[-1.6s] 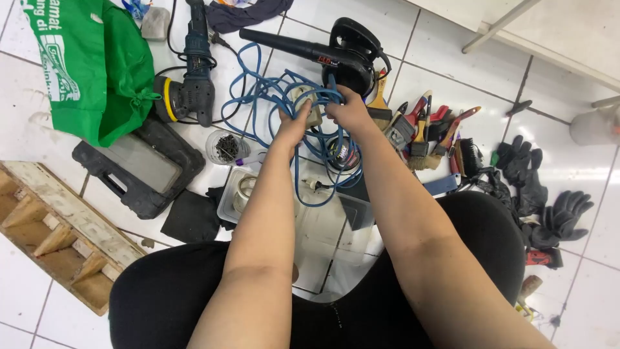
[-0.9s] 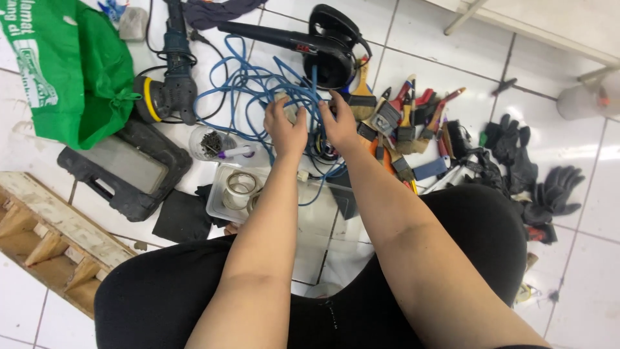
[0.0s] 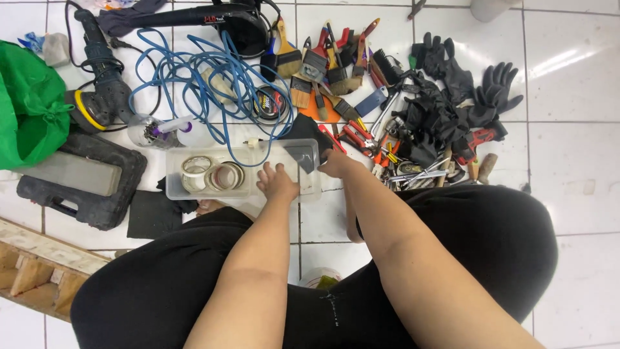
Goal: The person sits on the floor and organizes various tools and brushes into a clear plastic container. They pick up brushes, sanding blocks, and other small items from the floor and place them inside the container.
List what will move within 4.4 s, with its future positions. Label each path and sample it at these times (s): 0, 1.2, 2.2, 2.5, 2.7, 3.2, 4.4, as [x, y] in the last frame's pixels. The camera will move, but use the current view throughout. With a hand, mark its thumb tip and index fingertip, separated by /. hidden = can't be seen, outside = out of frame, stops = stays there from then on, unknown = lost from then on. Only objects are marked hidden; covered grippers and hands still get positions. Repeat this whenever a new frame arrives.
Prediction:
clear square plastic container: [293, 167] [323, 168] [338, 145] [328, 124] [329, 128] [316, 133] [338, 96]
yellow-handled paintbrush with black tip: [334, 68] [334, 68] [334, 68] [334, 68] [334, 68] [335, 72] [312, 110]
left hand: [300, 181]/[281, 167] [291, 172]/[286, 166] [312, 133]/[306, 148] [290, 118]/[290, 134] [297, 116]/[295, 130] [288, 121]/[284, 137] [304, 82]/[305, 97]
right hand: [320, 168]/[322, 156] [355, 160]/[356, 155] [364, 132]/[363, 139] [385, 110]/[369, 115] [373, 105]/[372, 105] [336, 96]/[348, 92] [324, 135]/[326, 122]

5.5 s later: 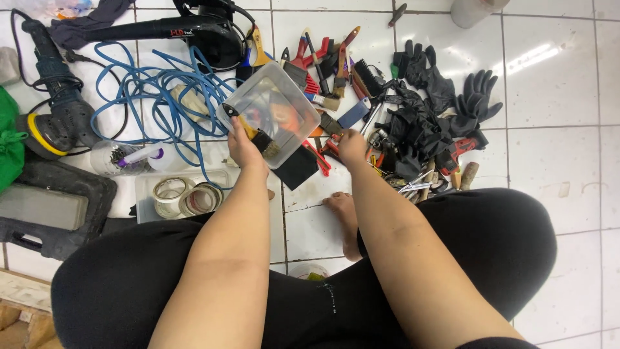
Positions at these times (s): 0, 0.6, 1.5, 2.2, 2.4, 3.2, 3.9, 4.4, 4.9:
clear square plastic container: [272, 113] [274, 116] [275, 118] [308, 112] [303, 110] [269, 103] [269, 111] [277, 112] [285, 111]
yellow-handled paintbrush with black tip: [254, 134] [251, 131] [255, 132] [282, 129] [279, 126] [249, 123] [248, 122] [256, 125] [266, 127]
worn brown-handled paintbrush: [329, 123] [313, 84] [328, 84] [289, 120] [284, 114] [252, 78] [261, 52] [263, 60] [273, 107]
blue-handled paintbrush: [322, 100] [322, 100] [322, 100] [322, 100] [322, 100] [322, 100] [325, 101] [337, 90] [354, 75]
left hand: [235, 112]/[235, 123] [237, 110]/[231, 122] [239, 111]/[235, 127] [271, 102]/[273, 114] [270, 97]/[269, 111] [231, 96]/[235, 113] [236, 101]/[233, 115] [243, 101]/[241, 115] [251, 102]/[250, 119]
right hand: [345, 136]/[338, 136] [313, 125]/[314, 111] [324, 121]/[338, 111] [294, 132]/[304, 110] [294, 131]/[300, 108] [347, 78]/[349, 76] [317, 114]/[316, 107] [319, 133]/[325, 131] [354, 96]/[355, 90]

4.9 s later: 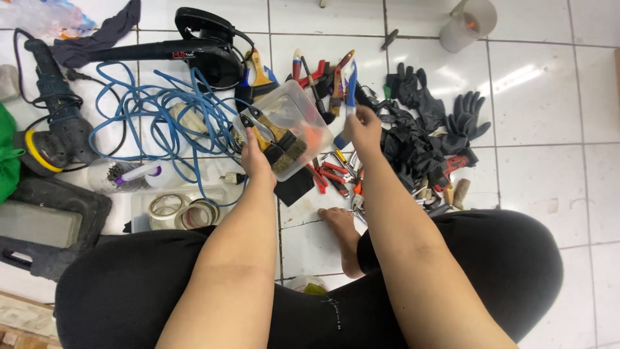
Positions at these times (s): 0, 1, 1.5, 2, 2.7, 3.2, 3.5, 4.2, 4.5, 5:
clear square plastic container: [284, 129] [280, 129] [270, 135] [266, 144] [269, 136] [282, 127] [279, 125] [270, 126] [274, 127] [276, 134]
yellow-handled paintbrush with black tip: [264, 144] [262, 143] [248, 148] [243, 152] [249, 151] [264, 141] [262, 139] [249, 141] [254, 142] [255, 145]
worn brown-handled paintbrush: [279, 135] [278, 134] [263, 139] [259, 145] [264, 142] [278, 132] [276, 128] [264, 129] [267, 132] [270, 135]
blue-handled paintbrush: [351, 95] [285, 120] [273, 127] [271, 134] [272, 128] [276, 117] [276, 115] [262, 117] [267, 119] [271, 123]
wide red paintbrush with white and blue tip: [295, 70] [295, 70] [295, 70] [290, 79] [311, 50] [298, 126] [301, 120] [287, 109] [289, 100] [283, 94]
left hand: [250, 120]/[249, 136] [249, 121]/[250, 131] [238, 121]/[236, 137] [232, 128]/[228, 142] [236, 124]/[237, 140] [252, 117]/[253, 130] [247, 117]/[250, 129] [232, 119]/[233, 134] [238, 123]/[240, 135] [242, 124]/[244, 138]
right hand: [351, 115]/[352, 109] [301, 125]/[300, 112] [307, 117]/[313, 114] [294, 114]/[302, 114] [321, 78]/[320, 75] [317, 132]/[314, 126] [296, 136]/[302, 117] [318, 98]/[323, 93] [322, 121]/[326, 111] [315, 119]/[326, 112]

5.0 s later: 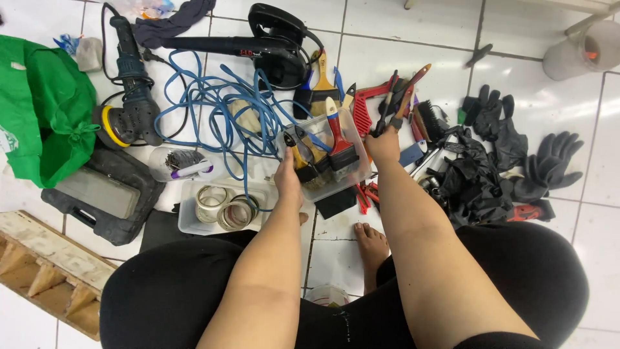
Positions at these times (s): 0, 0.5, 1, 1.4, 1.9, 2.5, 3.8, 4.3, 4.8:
clear square plastic container: [325, 155] [324, 151] [317, 135] [280, 140] [276, 128] [268, 120] [314, 145] [317, 124] [310, 111]
yellow-handled paintbrush with black tip: [300, 163] [300, 161] [284, 148] [259, 159] [253, 152] [245, 145] [292, 158] [292, 144] [288, 134]
worn brown-handled paintbrush: [318, 155] [316, 155] [303, 139] [274, 145] [263, 137] [254, 128] [304, 146] [303, 130] [296, 121]
blue-handled paintbrush: [321, 144] [319, 141] [314, 120] [273, 125] [268, 122] hidden hidden hidden hidden
wide red paintbrush with white and blue tip: [341, 149] [334, 185] [311, 264] [259, 247] [259, 166] [246, 107] [308, 242] [317, 160] [314, 92]
thin black round brush: [387, 105] [408, 88] [317, 127] [286, 137] [266, 125] [258, 118] [311, 135] [311, 119] [304, 116]
narrow wooden paintbrush: hidden hidden [348, 154] [348, 154] [348, 154] [338, 146] [316, 135] [310, 114] [300, 101]
left hand: [291, 142]/[291, 151] [289, 141]/[290, 149] [261, 124]/[268, 127] [232, 139]/[248, 139] [227, 135]/[240, 139] [219, 124]/[234, 135] [274, 138]/[282, 143] [273, 127]/[279, 137] [266, 119]/[277, 130]
right hand: [368, 137]/[381, 130] [389, 122]/[402, 112] [323, 146]/[330, 131] [320, 119]/[332, 109] [349, 147]/[361, 137] [340, 144]/[354, 133] [345, 122]/[353, 107] [375, 136]/[377, 127] [339, 129]/[356, 114]

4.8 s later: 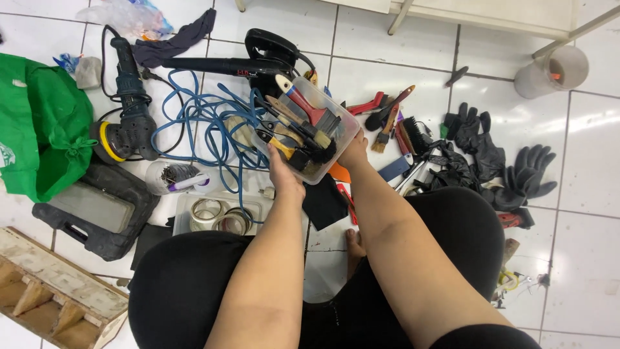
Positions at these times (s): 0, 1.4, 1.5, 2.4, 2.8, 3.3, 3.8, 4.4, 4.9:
clear square plastic container: [308, 130] [309, 130] [309, 132] [343, 158] [351, 156] [344, 154] [345, 144] [344, 138] [342, 149]
yellow-handled paintbrush with black tip: [288, 151] [289, 150] [289, 151] [322, 167] [332, 168] [321, 167] [323, 156] [323, 150] [321, 163]
wide red paintbrush with white and blue tip: [320, 117] [322, 118] [322, 118] [352, 119] [368, 120] [350, 119] [351, 108] [348, 104] [346, 114]
thin black round brush: [302, 134] [300, 131] [301, 133] [338, 152] [351, 156] [344, 158] [345, 147] [344, 142] [342, 154]
wide cream-handled paintbrush: hidden [342, 106] [346, 106] [357, 139] [369, 139] [360, 146] [362, 135] [359, 128] [358, 140]
small red and yellow paintbrush: [387, 129] [387, 129] [387, 129] [387, 129] [387, 129] [387, 129] [387, 129] [396, 125] [416, 115]
left hand: [267, 137]/[276, 147] [272, 132]/[277, 144] [272, 133]/[276, 146] [311, 145]/[309, 154] [325, 145]/[322, 153] [311, 148]/[311, 154] [316, 130]/[314, 145] [314, 125]/[314, 141] [311, 139]/[310, 150]
right hand: [334, 146]/[350, 131] [334, 142]/[345, 134] [336, 140]/[347, 133] [367, 144]/[364, 124] [368, 151]/[375, 132] [394, 155]/[398, 146] [369, 145]/[383, 134] [370, 140]/[383, 141] [399, 125]/[402, 117]

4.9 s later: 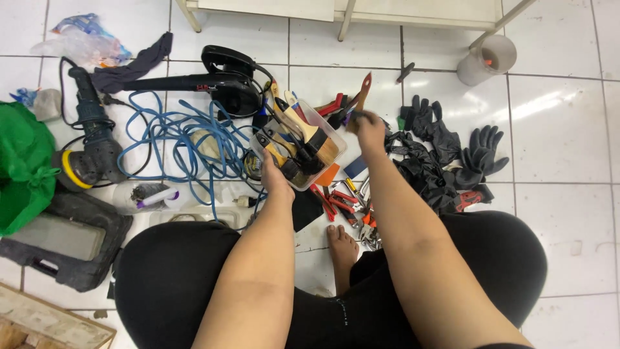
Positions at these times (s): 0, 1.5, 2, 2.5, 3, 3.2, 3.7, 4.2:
clear square plastic container: [298, 144] [300, 149] [305, 140] [306, 139] [303, 142] [301, 144] [302, 148] [298, 158]
wide cream-handled paintbrush: [311, 134] [315, 137] [320, 127] [321, 128] [318, 130] [316, 130] [316, 117] [312, 110]
small red and yellow paintbrush: [359, 104] [299, 146] [303, 121] [301, 123] [292, 142] [289, 152] [289, 161] [279, 154]
red paintbrush with purple band and blue bristles: [362, 128] [362, 128] [362, 128] [356, 133] [354, 133] [370, 133] [329, 146] [309, 152]
right hand: [353, 118]/[355, 111] [350, 147]/[353, 140] [345, 151]/[359, 142] [357, 158]/[364, 151] [345, 144]/[349, 140] [366, 134]/[360, 141] [322, 131]/[325, 130] [302, 124]/[309, 100]

